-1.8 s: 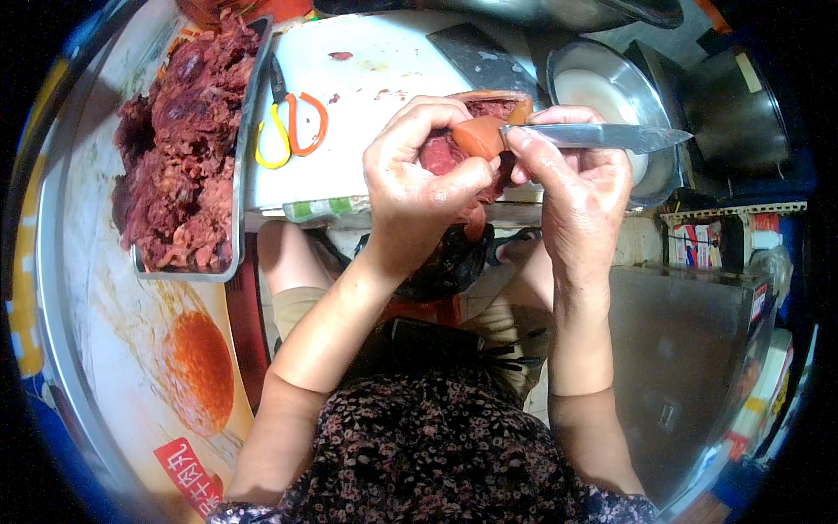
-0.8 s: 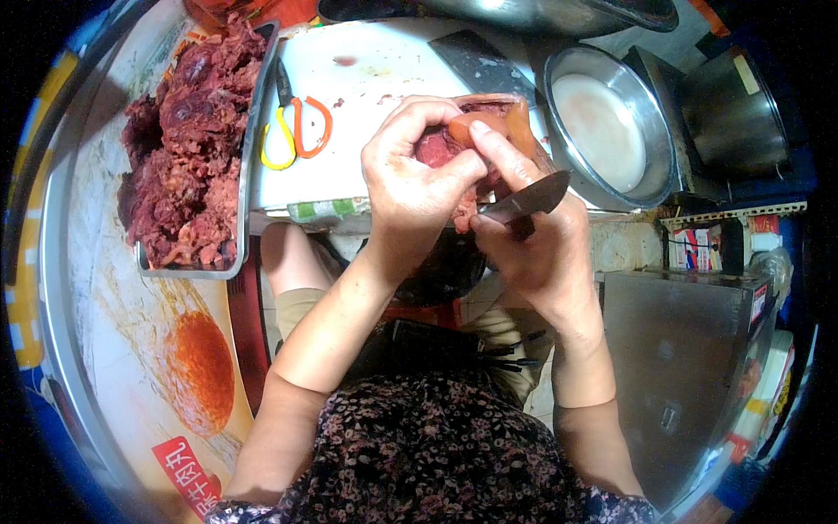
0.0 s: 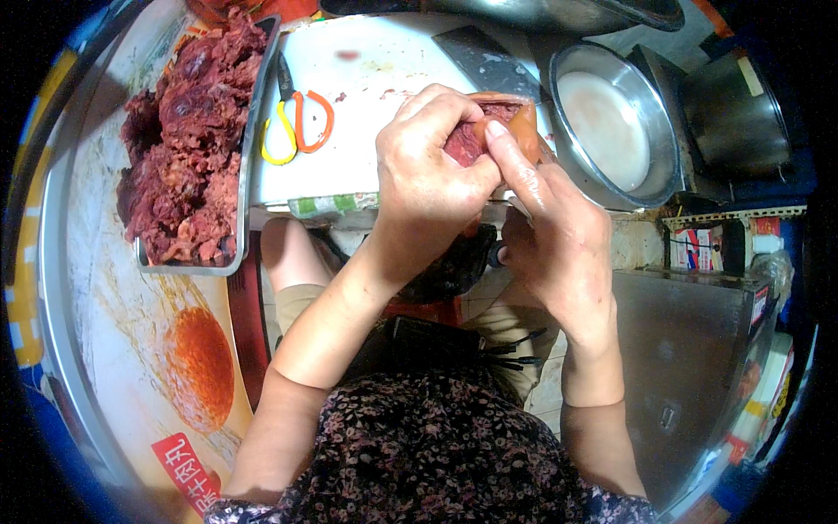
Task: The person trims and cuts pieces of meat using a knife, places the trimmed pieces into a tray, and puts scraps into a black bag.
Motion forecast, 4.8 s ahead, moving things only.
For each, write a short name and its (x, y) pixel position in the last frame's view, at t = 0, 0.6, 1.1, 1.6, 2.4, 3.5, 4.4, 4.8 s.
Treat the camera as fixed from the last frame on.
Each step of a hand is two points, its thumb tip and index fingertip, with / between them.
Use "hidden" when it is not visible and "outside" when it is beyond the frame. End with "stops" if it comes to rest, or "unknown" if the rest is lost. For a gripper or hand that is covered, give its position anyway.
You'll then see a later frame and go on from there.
piece of meat with orange-brown skin: (482, 138) (491, 135) (496, 137) (498, 138) (492, 136) (502, 140) (498, 146) (495, 146)
small steel knife: (540, 206) (625, 209) (647, 203) (651, 199) (615, 217) (612, 221) (613, 210) (618, 211)
left hand: (497, 150)/(477, 121) (514, 154)/(522, 129) (519, 159)/(524, 133) (525, 165)/(524, 138) (517, 157)/(522, 131) (519, 153)/(510, 133) (505, 162)/(497, 135) (511, 166)/(496, 134)
right hand: (518, 217)/(495, 134) (551, 161)/(572, 158) (564, 165)/(589, 160) (569, 168)/(594, 162) (539, 167)/(557, 162) (545, 163)/(565, 158) (549, 162)/(569, 161) (543, 165)/(567, 158)

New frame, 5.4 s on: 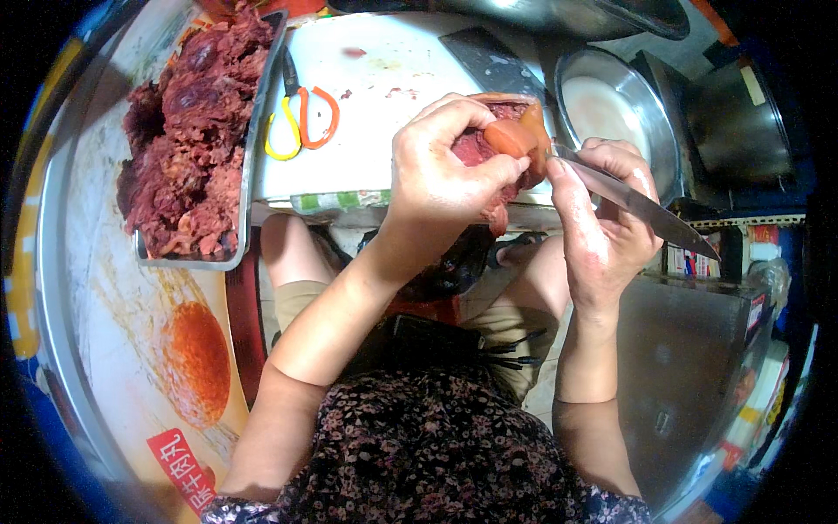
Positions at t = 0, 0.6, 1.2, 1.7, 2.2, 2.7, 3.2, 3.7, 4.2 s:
piece of meat with orange-brown skin: (498, 147) (491, 148) (496, 148) (495, 149) (496, 150) (495, 148) (494, 149) (495, 150) (475, 136)
small steel knife: (635, 200) (553, 192) (640, 172) (627, 162) (626, 165) (622, 168) (611, 161) (605, 155) (606, 135)
left hand: (515, 162)/(503, 134) (502, 158)/(493, 129) (502, 163)/(494, 134) (505, 167)/(496, 136) (502, 168)/(495, 138) (499, 165)/(490, 138) (497, 166)/(490, 137) (497, 167)/(482, 140) (457, 134)/(444, 103)
right hand: (561, 166)/(581, 156) (520, 212)/(525, 130) (563, 157)/(583, 131) (556, 149)/(576, 139) (556, 153)/(576, 143) (548, 152)/(568, 143) (538, 152)/(557, 143) (538, 148)/(551, 140) (607, 148)/(604, 138)

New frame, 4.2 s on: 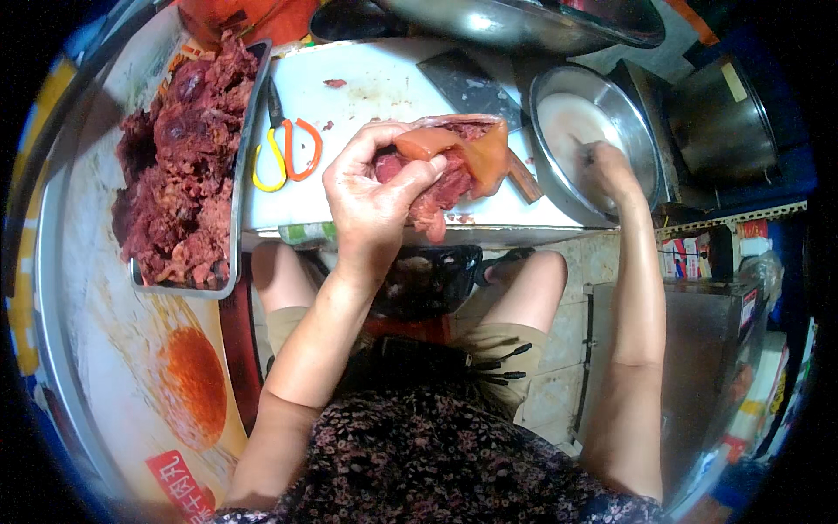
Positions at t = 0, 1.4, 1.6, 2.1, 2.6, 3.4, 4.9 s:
piece of meat with orange-brown skin: (448, 165) (435, 171) (448, 172) (454, 180) stops
small steel knife: (584, 149) (501, 192) (591, 179) (576, 171) (578, 176) stops
left hand: (430, 164)/(417, 134) (441, 175)/(425, 150) (446, 180)/(432, 154) (456, 195)/(448, 168) stops
right hand: (585, 162)/(583, 152) (484, 221)/(471, 153) (521, 182)/(528, 162) (503, 173)/(516, 160) (508, 174)/(522, 163) (501, 177)/(515, 166) (496, 182)/(513, 169)

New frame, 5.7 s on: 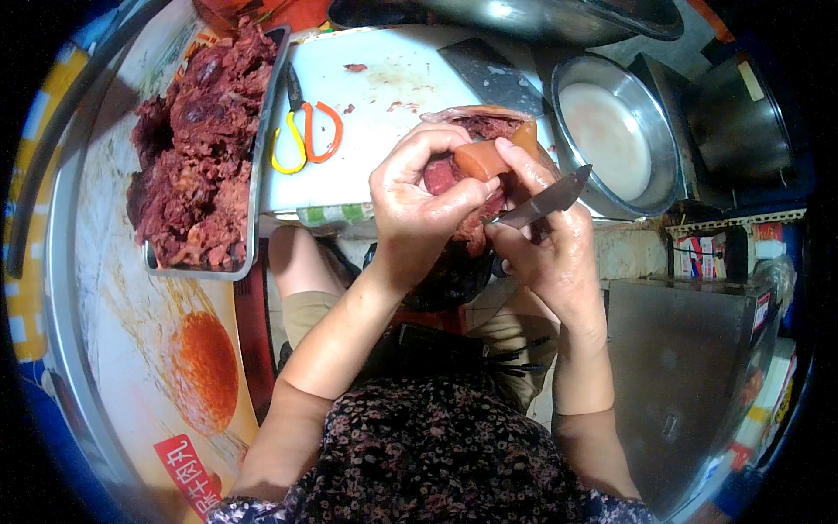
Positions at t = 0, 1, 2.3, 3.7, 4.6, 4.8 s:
small steel knife: (543, 203) (605, 180) (604, 190) (620, 182) (543, 230) (594, 212)
right hand: (508, 237)/(501, 155) (527, 180)/(545, 164) (529, 181)/(548, 170) (537, 180)/(555, 168) (503, 242)/(501, 166) (524, 219)/(537, 162)

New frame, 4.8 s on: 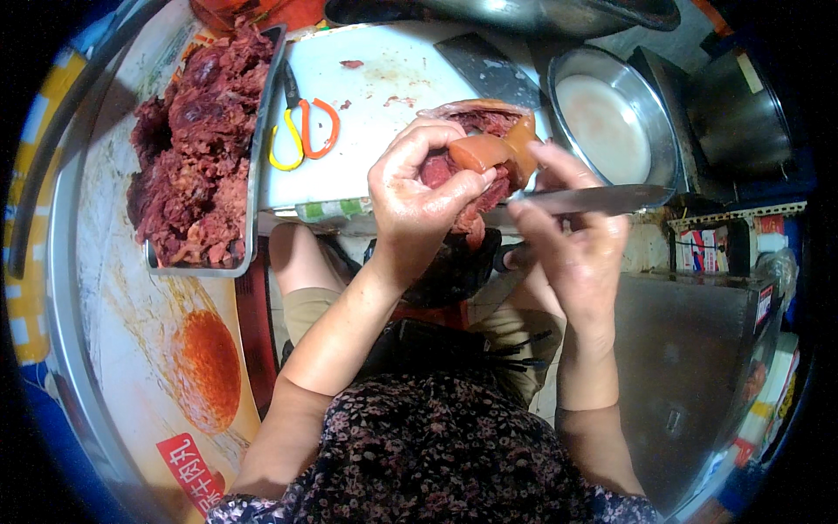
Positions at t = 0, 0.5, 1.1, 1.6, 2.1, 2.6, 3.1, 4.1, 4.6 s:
small steel knife: (589, 200) (599, 171) (601, 181) (594, 179) (597, 171) (603, 172) (510, 191) (515, 210) (601, 158)
left hand: (480, 174)/(464, 149) (481, 180)/(468, 155) (484, 181)/(472, 154) (482, 181)/(469, 153) (482, 179)/(469, 152) (471, 173)/(461, 146) (461, 161)/(451, 137) (465, 165)/(454, 138) (467, 174)/(458, 143)
right hand: (519, 209)/(531, 151) (525, 167)/(540, 152) (525, 172)/(540, 158) (517, 172)/(533, 160) (524, 167)/(539, 159) (526, 173)/(539, 156) (485, 218)/(478, 142) (489, 232)/(484, 143) (529, 161)/(543, 142)

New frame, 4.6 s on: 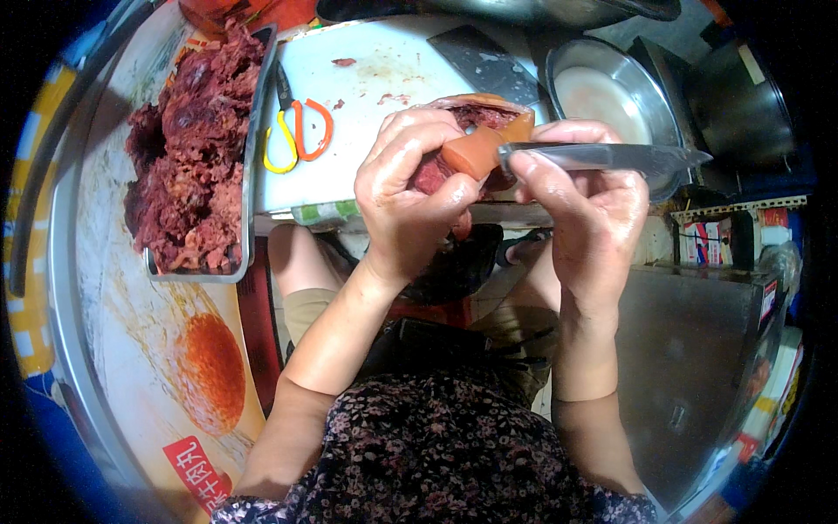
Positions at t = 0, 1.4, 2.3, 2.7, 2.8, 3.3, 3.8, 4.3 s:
piece of meat with orange-brown skin: (469, 153) (472, 155) (458, 156) (449, 152) (424, 141) (382, 131) (366, 120) (333, 60)
small steel knife: (604, 157) (591, 147) (515, 182) (500, 177) (525, 160) (502, 104) (505, 124) (507, 145)
left hand: (463, 174)/(453, 142) (468, 177)/(460, 145) (445, 168)/(431, 128) (433, 161)/(417, 122) (392, 136)/(376, 104) (313, 131)/(300, 107) (306, 121)/(298, 89) (250, 74)/(260, 50)
right hand: (527, 161)/(542, 140) (516, 151)/(531, 141) (482, 226)/(488, 128) (481, 214)/(474, 126) (500, 197)/(504, 127) (504, 149)/(515, 121) (447, 132)/(420, 79) (428, 48)/outside

